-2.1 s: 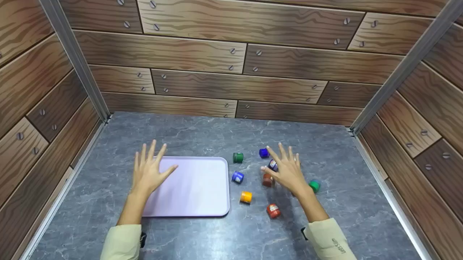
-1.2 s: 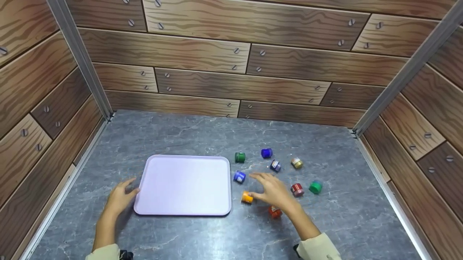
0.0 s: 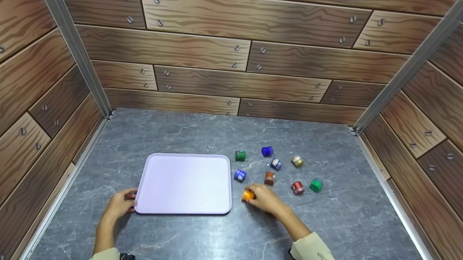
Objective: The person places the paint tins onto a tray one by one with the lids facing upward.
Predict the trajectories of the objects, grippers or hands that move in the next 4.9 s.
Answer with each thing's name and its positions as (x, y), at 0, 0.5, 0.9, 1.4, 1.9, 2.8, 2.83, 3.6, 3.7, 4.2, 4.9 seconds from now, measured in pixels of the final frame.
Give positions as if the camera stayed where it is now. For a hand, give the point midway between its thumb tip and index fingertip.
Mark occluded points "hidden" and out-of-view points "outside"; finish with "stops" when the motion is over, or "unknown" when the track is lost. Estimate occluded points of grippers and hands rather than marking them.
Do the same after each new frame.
yellow-orange paint tin: (248, 195) (248, 195) (246, 193) (240, 191) (236, 190) (225, 193) (225, 194) (221, 197) stops
right hand: (253, 196) (252, 197) (250, 194) (246, 193) (241, 190) (232, 195) (231, 195) (228, 199) (228, 199) (229, 200) (239, 180)

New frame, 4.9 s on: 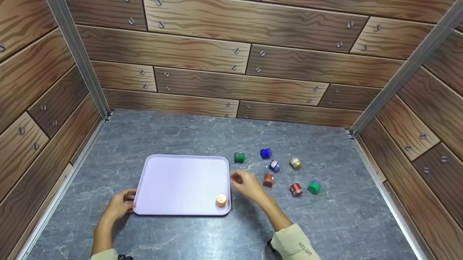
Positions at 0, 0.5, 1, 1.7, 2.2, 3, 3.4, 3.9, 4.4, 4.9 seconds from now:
blue paint tin: (239, 177) (239, 177) (239, 177) (238, 176) (239, 177) (240, 177) (238, 176) (234, 174) (227, 174) (223, 177)
right hand: (238, 182) (248, 172) (246, 173) (243, 176) (243, 179) (246, 178) (244, 175) (239, 175) (234, 176) (229, 178)

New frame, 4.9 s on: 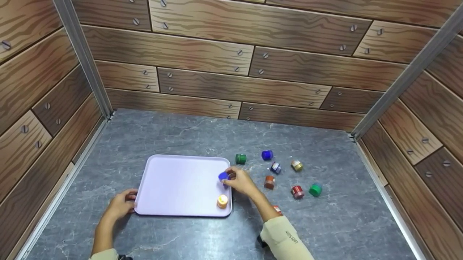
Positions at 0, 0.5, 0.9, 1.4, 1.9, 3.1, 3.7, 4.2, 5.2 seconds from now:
right hand: (231, 179) (227, 185) (228, 186) (230, 187) (239, 173) (246, 160) (247, 158) (248, 160) (245, 161)

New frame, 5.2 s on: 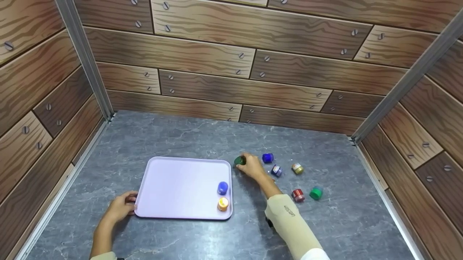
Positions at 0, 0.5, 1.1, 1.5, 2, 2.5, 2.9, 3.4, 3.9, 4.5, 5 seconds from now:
dark green paint tin: (240, 161) (239, 164) (236, 167) (231, 169) (220, 174) (208, 183) (203, 192) (201, 198) stops
right hand: (245, 164) (244, 167) (241, 170) (237, 172) (227, 177) (215, 185) (210, 195) (209, 200) (212, 196) (251, 179) (275, 198)

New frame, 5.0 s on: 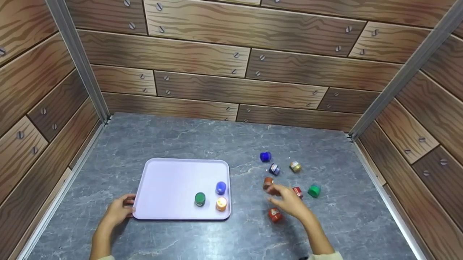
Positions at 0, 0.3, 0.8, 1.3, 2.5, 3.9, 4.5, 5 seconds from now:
bright red-orange paint tin: (274, 214) (274, 214) (274, 213) (274, 206) (266, 201) (263, 197) (255, 189) (246, 183)
right hand: (273, 197) (280, 212) (282, 218) (282, 209) (273, 199) (268, 196) (261, 187) (251, 181)

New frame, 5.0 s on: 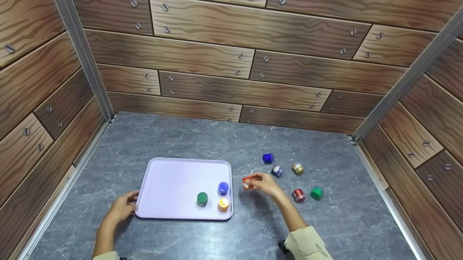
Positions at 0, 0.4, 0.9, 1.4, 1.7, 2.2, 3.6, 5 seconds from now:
bright red-orange paint tin: (248, 183) (243, 178) (235, 173) (226, 171) stops
right hand: (254, 182) (248, 178) (241, 172) (234, 171) (231, 173) (231, 175) (278, 183) (279, 182)

